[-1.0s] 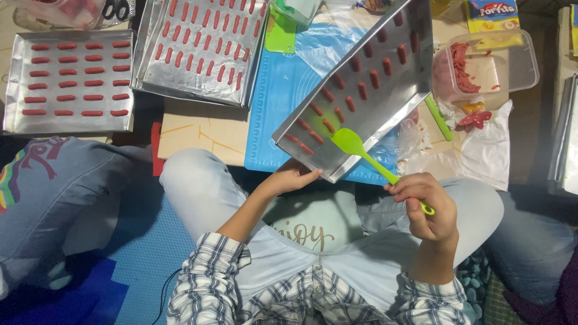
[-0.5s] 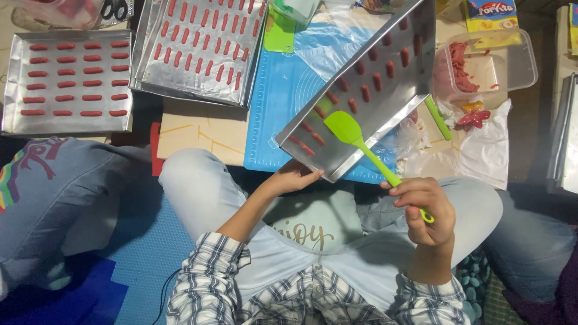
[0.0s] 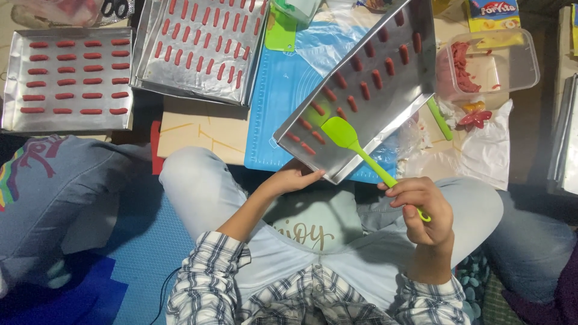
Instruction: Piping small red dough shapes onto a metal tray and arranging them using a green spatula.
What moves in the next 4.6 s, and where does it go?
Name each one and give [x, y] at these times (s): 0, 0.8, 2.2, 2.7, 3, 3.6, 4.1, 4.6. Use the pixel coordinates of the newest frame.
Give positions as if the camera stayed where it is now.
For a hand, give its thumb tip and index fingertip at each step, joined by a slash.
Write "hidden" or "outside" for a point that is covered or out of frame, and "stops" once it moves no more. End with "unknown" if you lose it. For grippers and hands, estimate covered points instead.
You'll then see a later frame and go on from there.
metal baking tray with red dough pieces: [368, 97] [369, 95] [374, 100] [375, 101] [376, 102] [381, 102] [379, 102] [375, 101]
green silicone spatula: [368, 160] [386, 155] [405, 157] [406, 157] [405, 149] [412, 144] [410, 143] [419, 155]
left hand: [328, 174]/[319, 166] [330, 178]/[321, 163] [315, 177]/[318, 166] stops
right hand: [406, 207]/[389, 203] [428, 206]/[411, 200] [443, 194]/[434, 192] [441, 195]/[432, 195] [443, 199]/[432, 200] [445, 195]/[435, 193] [443, 197]/[431, 193] [460, 201]/[450, 198]

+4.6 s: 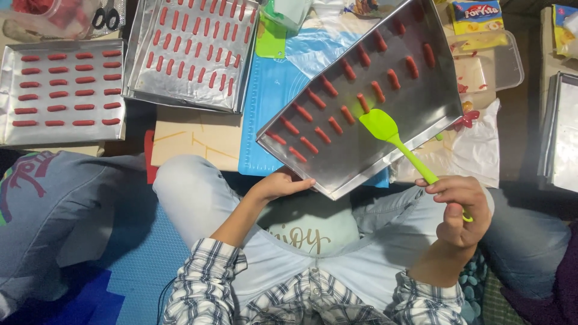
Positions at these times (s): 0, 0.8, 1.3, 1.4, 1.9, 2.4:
metal baking tray with red dough pieces: [367, 105] [371, 114] [371, 115] [371, 116] [372, 118] [374, 119]
green silicone spatula: [410, 156] [430, 155] [441, 151] [448, 147] [441, 153] [447, 144]
right hand: [451, 199]/[442, 197] [467, 195]/[459, 192] [477, 190]/[470, 186] [480, 193]/[471, 189] [478, 192]/[470, 188] [481, 195]/[468, 194]

